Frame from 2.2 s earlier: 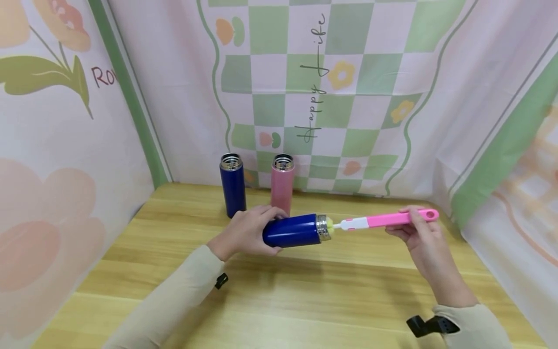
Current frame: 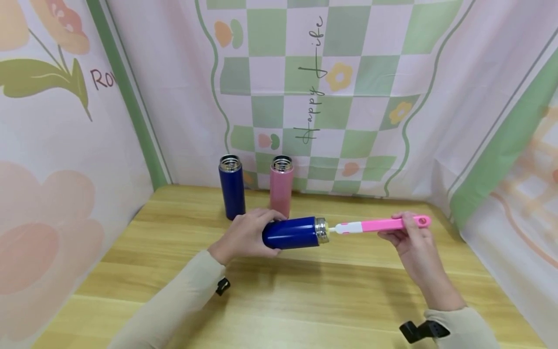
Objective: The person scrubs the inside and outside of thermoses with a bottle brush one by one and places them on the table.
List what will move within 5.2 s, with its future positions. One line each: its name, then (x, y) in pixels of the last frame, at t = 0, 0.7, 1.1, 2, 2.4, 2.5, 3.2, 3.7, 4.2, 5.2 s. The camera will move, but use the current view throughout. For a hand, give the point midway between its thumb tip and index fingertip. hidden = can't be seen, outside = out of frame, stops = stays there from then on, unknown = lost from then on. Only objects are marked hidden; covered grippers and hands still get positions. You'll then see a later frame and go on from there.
blue thermos: (295, 233) (301, 231) (299, 230) (282, 230) (279, 233) (279, 234) (267, 234) (274, 234) (277, 236) (276, 228)
pink-handled bottle brush with yellow sponge: (352, 227) (336, 226) (334, 224) (348, 221) (361, 222) (364, 222) (387, 222) (372, 221) (372, 209) (378, 222)
left hand: (295, 235) (303, 234) (300, 233) (283, 233) (282, 236) (281, 236) (269, 237) (275, 237) (278, 238) (277, 232)
right hand: (409, 218) (366, 217) (370, 216) (399, 211) (415, 211) (417, 211) (440, 210) (427, 210) (424, 206) (428, 210)

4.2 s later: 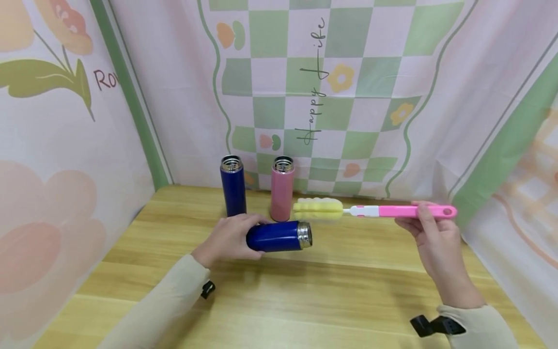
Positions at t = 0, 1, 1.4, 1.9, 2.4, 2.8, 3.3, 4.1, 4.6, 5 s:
blue thermos: (278, 237) (276, 228) (276, 229) (277, 231) (279, 235) (279, 234) (277, 226) (269, 227) (273, 226) (278, 224)
pink-handled bottle brush with yellow sponge: (373, 210) (379, 223) (377, 229) (376, 223) (376, 213) (379, 214) (382, 219) (381, 213) (376, 210) (372, 210)
left hand: (279, 239) (278, 233) (278, 232) (279, 234) (280, 236) (280, 235) (279, 230) (282, 222) (283, 215) (284, 211)

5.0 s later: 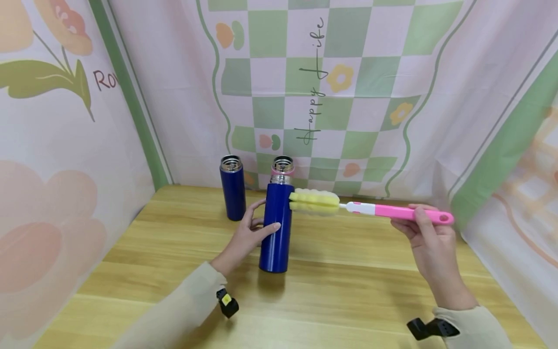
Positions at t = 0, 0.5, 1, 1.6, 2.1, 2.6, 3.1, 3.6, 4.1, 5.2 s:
blue thermos: (277, 224) (279, 223) (278, 220) (272, 214) (278, 223) (278, 228) (280, 231) (284, 231) (282, 224) (274, 212)
pink-handled bottle brush with yellow sponge: (371, 209) (368, 211) (369, 218) (364, 237) (369, 229) (371, 221) (377, 211) (382, 205) (377, 210) (372, 236)
left hand: (283, 210) (283, 208) (282, 206) (273, 200) (280, 208) (287, 215) (289, 218) (290, 217) (285, 209) (273, 199)
right hand: (424, 210) (422, 212) (422, 215) (415, 224) (420, 219) (424, 215) (431, 212) (435, 208) (430, 211) (424, 223)

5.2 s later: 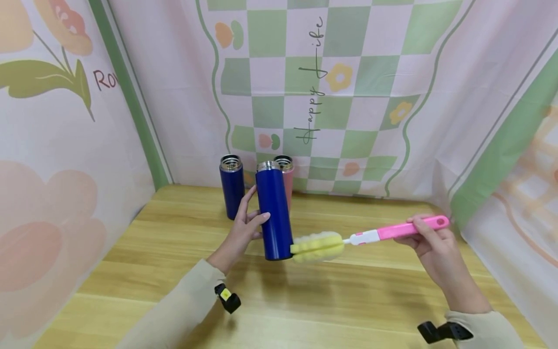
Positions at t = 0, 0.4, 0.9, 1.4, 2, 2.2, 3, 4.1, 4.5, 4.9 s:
blue thermos: (274, 211) (273, 212) (274, 216) (278, 222) (280, 226) (282, 227) (286, 229) (282, 225) (279, 221) (276, 216)
pink-handled bottle brush with yellow sponge: (371, 236) (370, 237) (368, 235) (370, 226) (376, 213) (378, 208) (379, 200) (374, 207) (370, 218) (367, 226)
left hand: (273, 199) (271, 199) (275, 202) (284, 210) (286, 213) (288, 214) (288, 214) (287, 211) (283, 207) (279, 204)
right hand: (423, 222) (421, 222) (420, 221) (423, 216) (429, 210) (432, 208) (432, 202) (427, 209) (423, 215) (420, 220)

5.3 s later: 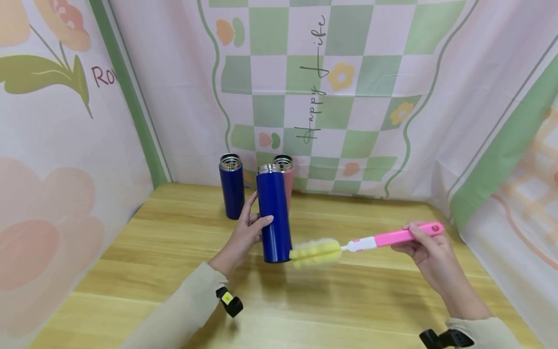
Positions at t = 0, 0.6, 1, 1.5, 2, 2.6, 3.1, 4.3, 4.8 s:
blue thermos: (273, 213) (272, 214) (273, 217) (276, 221) (279, 224) (281, 230) (283, 232) (277, 233) (277, 229)
pink-handled bottle brush with yellow sponge: (367, 242) (365, 248) (363, 248) (364, 245) (367, 231) (377, 215) (380, 206) (373, 210) (367, 216)
left hand: (275, 202) (274, 203) (279, 207) (282, 210) (284, 213) (287, 216) (287, 216) (287, 215) (284, 212)
right hand: (418, 230) (414, 231) (413, 229) (414, 227) (419, 221) (431, 213) (433, 210) (425, 214) (419, 217)

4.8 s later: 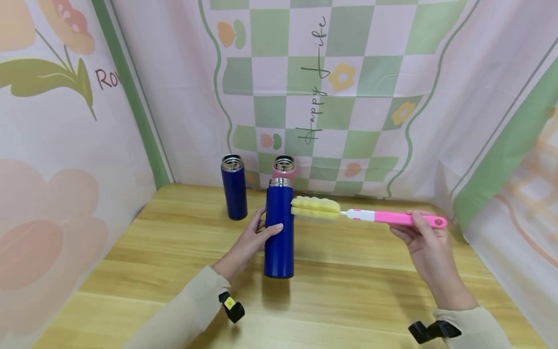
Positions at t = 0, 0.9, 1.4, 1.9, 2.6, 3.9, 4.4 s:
pink-handled bottle brush with yellow sponge: (369, 215) (366, 243) (367, 244) (366, 233) (368, 218) (370, 213) (368, 221)
right hand: (422, 216) (417, 228) (416, 229) (417, 223) (419, 212) stops

